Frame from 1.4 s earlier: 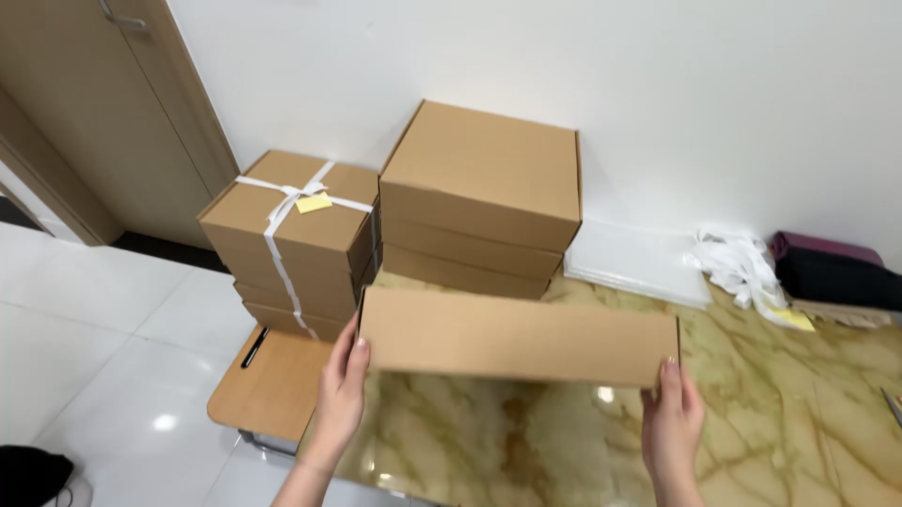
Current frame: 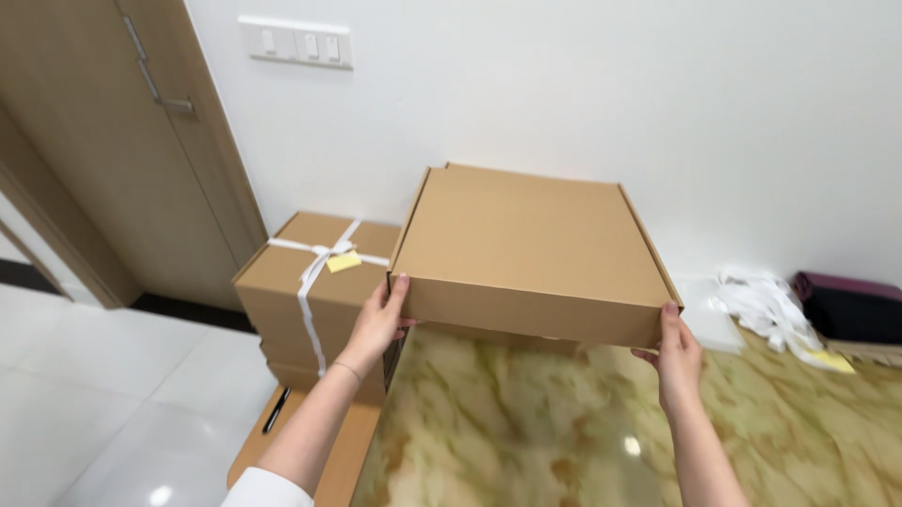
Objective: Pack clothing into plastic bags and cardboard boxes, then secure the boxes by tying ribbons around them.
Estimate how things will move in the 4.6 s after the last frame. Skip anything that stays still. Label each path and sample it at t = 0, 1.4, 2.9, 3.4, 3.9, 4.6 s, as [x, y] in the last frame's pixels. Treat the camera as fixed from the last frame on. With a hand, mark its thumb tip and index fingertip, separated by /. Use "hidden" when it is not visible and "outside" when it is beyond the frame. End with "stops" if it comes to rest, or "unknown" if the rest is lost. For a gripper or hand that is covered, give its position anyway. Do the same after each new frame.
plain brown cardboard box: [533, 253] [514, 202] stops
brown cardboard box with hinged lid: [321, 277] [321, 277] [346, 248] [705, 474] [651, 471] [642, 439]
yellow sticky note: [344, 261] [344, 261] [381, 264] [748, 498] [683, 470] [669, 467]
white ribbon: [327, 252] [327, 252] [339, 248] [682, 442] [638, 446] [629, 441]
left hand: [410, 268]/[392, 278] [241, 290]/[234, 302] [179, 380]/[191, 372] outside/[477, 466] [515, 502]/[499, 486] [638, 470]/[648, 445]
right hand: [670, 301]/[664, 310] [407, 337]/[427, 337] [530, 375]/[541, 367] outside outside [642, 500]/[657, 468]

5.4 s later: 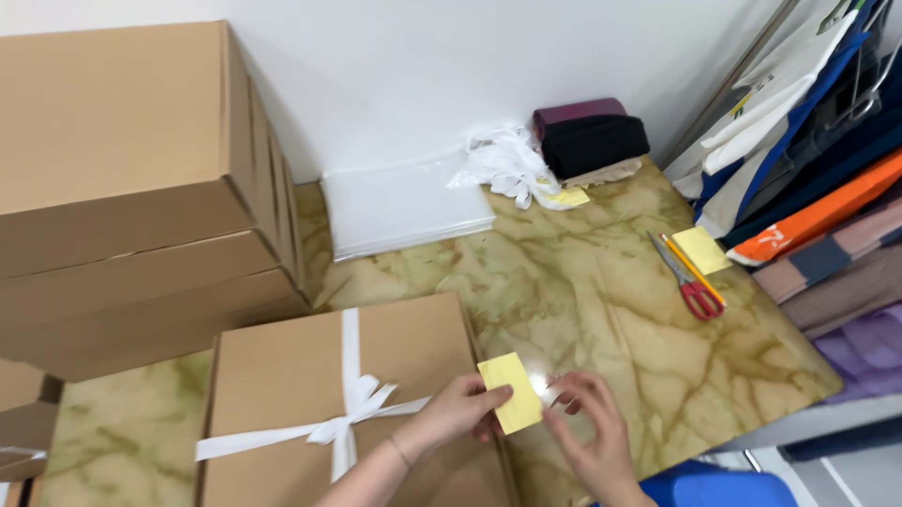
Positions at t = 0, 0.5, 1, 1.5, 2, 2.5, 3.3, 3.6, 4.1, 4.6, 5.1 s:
yellow sticky note: [510, 392] [581, 236] [585, 196] stops
white ribbon: [350, 418] [350, 418] [350, 418] [348, 401] [345, 406] [376, 383] [320, 418] [329, 410] [314, 413] [308, 405] [315, 412]
left hand: [511, 390]/[514, 404] [557, 266]/[545, 274] [465, 300]/[466, 297] [315, 396]/[316, 397] [350, 416]/[345, 408] [370, 392]/[372, 391] [305, 422]/[296, 412] [331, 412]/[323, 402] [198, 360]/[194, 361] [327, 460]/[318, 455] [335, 473]/[329, 470]
right hand: [548, 408]/[550, 389] [597, 240]/[592, 243] [536, 250]/[530, 255] [384, 394]/[378, 370] [397, 300]/[404, 300] [415, 358]/[421, 340] [417, 365]/[425, 346] [416, 364]/[424, 347] [369, 365]/[383, 371] [317, 348]/[344, 338] [333, 339]/[352, 341]

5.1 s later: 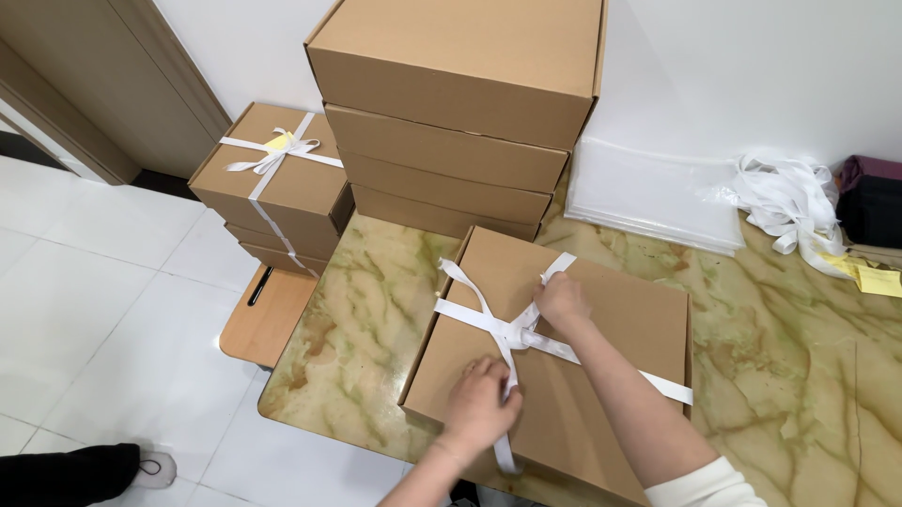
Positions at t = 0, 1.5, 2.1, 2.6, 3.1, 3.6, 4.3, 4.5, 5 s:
white ribbon: [513, 334] [640, 227] [694, 252] [679, 132] [564, 145] [714, 112] [740, 212] [729, 191] [874, 250]
left hand: [515, 391]/[507, 385] [664, 299]/[684, 290] [642, 279]/[632, 307] outside [378, 17]/[361, 22] [570, 111]/[573, 86] outside [640, 30]/[651, 57] [864, 313]/[852, 234]
right hand: [540, 284]/[550, 295] [649, 200]/[645, 224] [783, 155]/[766, 151] [726, 197]/[583, 215] [717, 238]/[704, 265] [839, 67]/[785, 103] [612, 258]/[620, 207] [756, 267]/[749, 287] outside

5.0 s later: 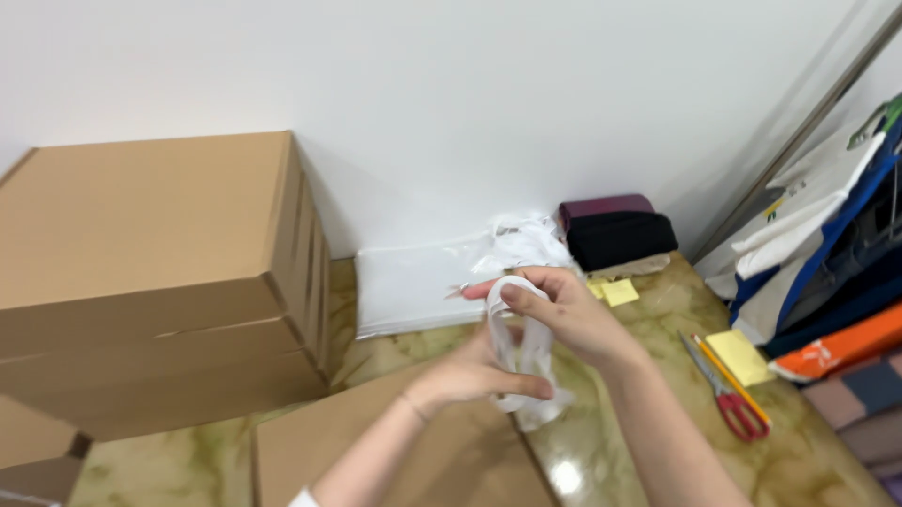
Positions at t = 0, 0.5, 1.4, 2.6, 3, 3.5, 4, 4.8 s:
brown cardboard box with hinged lid: [395, 458] [395, 458] [395, 458] outside outside outside outside outside
white ribbon: [519, 345] [559, 246] [538, 242] stops
left hand: [550, 390]/[535, 306] [542, 253]/[546, 271] [471, 340]/[466, 332] outside outside outside outside outside/[219, 476]
right hand: [490, 286]/[514, 314] [596, 199]/[602, 208] [560, 311]/[553, 310] outside outside outside outside/[310, 423] [548, 481]/[535, 495]

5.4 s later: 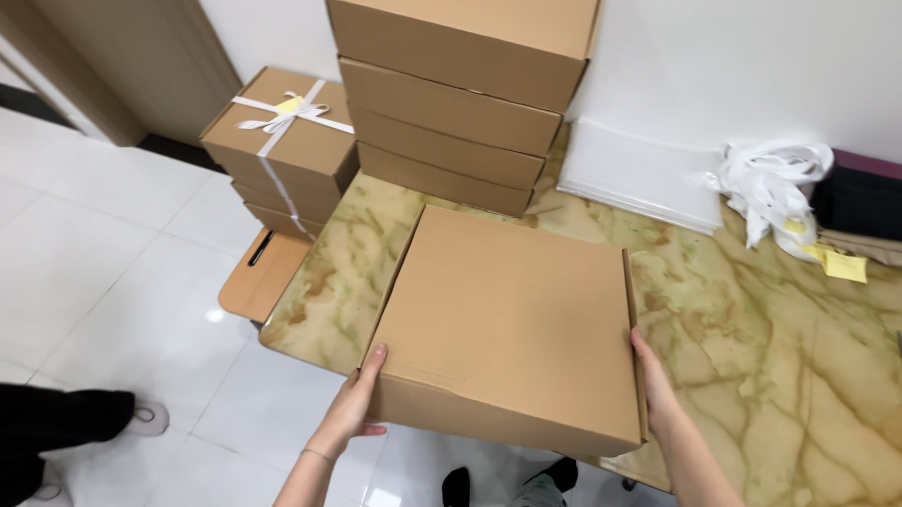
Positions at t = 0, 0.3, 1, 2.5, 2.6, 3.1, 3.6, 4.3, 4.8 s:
brown cardboard box with hinged lid: [510, 327] [468, 331] [472, 325] [438, 248] stops
clear plastic zip bag: hidden hidden [469, 349] [515, 308] [582, 313] [791, 349] [699, 350] [739, 302] [699, 351]
folded white garment: hidden hidden [473, 376] [429, 335] [497, 322] [771, 302] [707, 316] [733, 252] [736, 254]
left hand: [382, 347]/[382, 365] [341, 356]/[341, 406] [285, 181]/[329, 182] [604, 367]/[615, 363] [703, 385]/[694, 379] [773, 357]/[772, 353] [642, 294]/[606, 301] [675, 279]/[663, 280] [790, 454]/[777, 422]
right hand: [632, 330]/[604, 343] [600, 344]/[588, 355] [581, 378]/[579, 350] [610, 358]/[529, 380] [672, 370]/[586, 357] [835, 334]/[800, 319] [807, 351]/[796, 347] [848, 346]/[843, 337] [816, 484]/[819, 465]

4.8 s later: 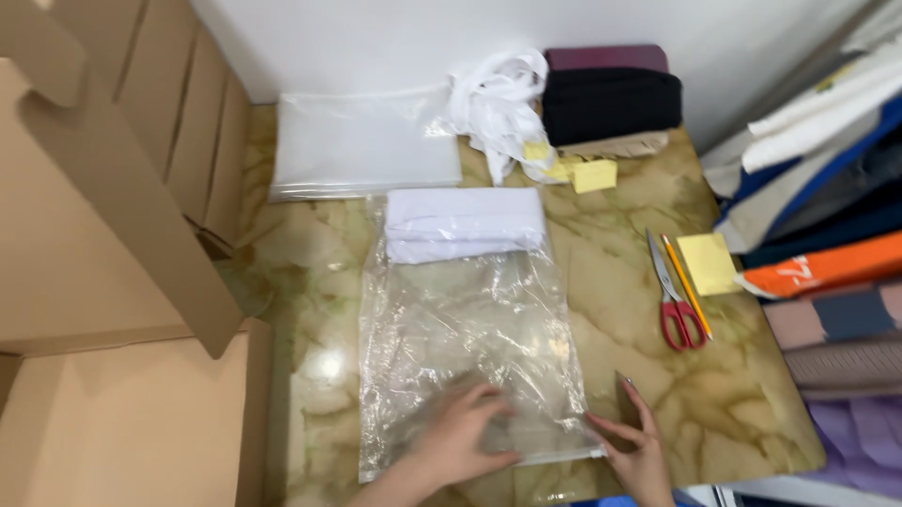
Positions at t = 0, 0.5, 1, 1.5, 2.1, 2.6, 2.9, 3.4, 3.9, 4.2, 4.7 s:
clear plastic zip bag: [472, 335] [457, 341] [467, 332] [473, 326] [473, 349] [474, 354] [481, 311] [500, 329] [473, 349] [462, 341] [460, 342]
folded white garment: [464, 224] [464, 224] [464, 224] [464, 224] [464, 224] [464, 224] [462, 219] [468, 280] [515, 490] outside outside
left hand: [520, 461]/[519, 416] [589, 464]/[581, 442] [524, 454]/[512, 446] [369, 478]/[359, 472] [460, 440]/[452, 437] [484, 465]/[459, 485] [417, 346]/[418, 322] [407, 272]/[377, 261] [413, 303]/[375, 263] [411, 301]/[373, 260] [530, 315]/[511, 259]
right hand: [594, 433]/[592, 414] [592, 456]/[591, 445] [592, 447]/[592, 438] [594, 438]/[598, 427] [602, 486]/[593, 456] [473, 255]/[481, 269] [461, 212]/[470, 219] [467, 261]/[490, 262] [536, 504]/[534, 477] outside outside

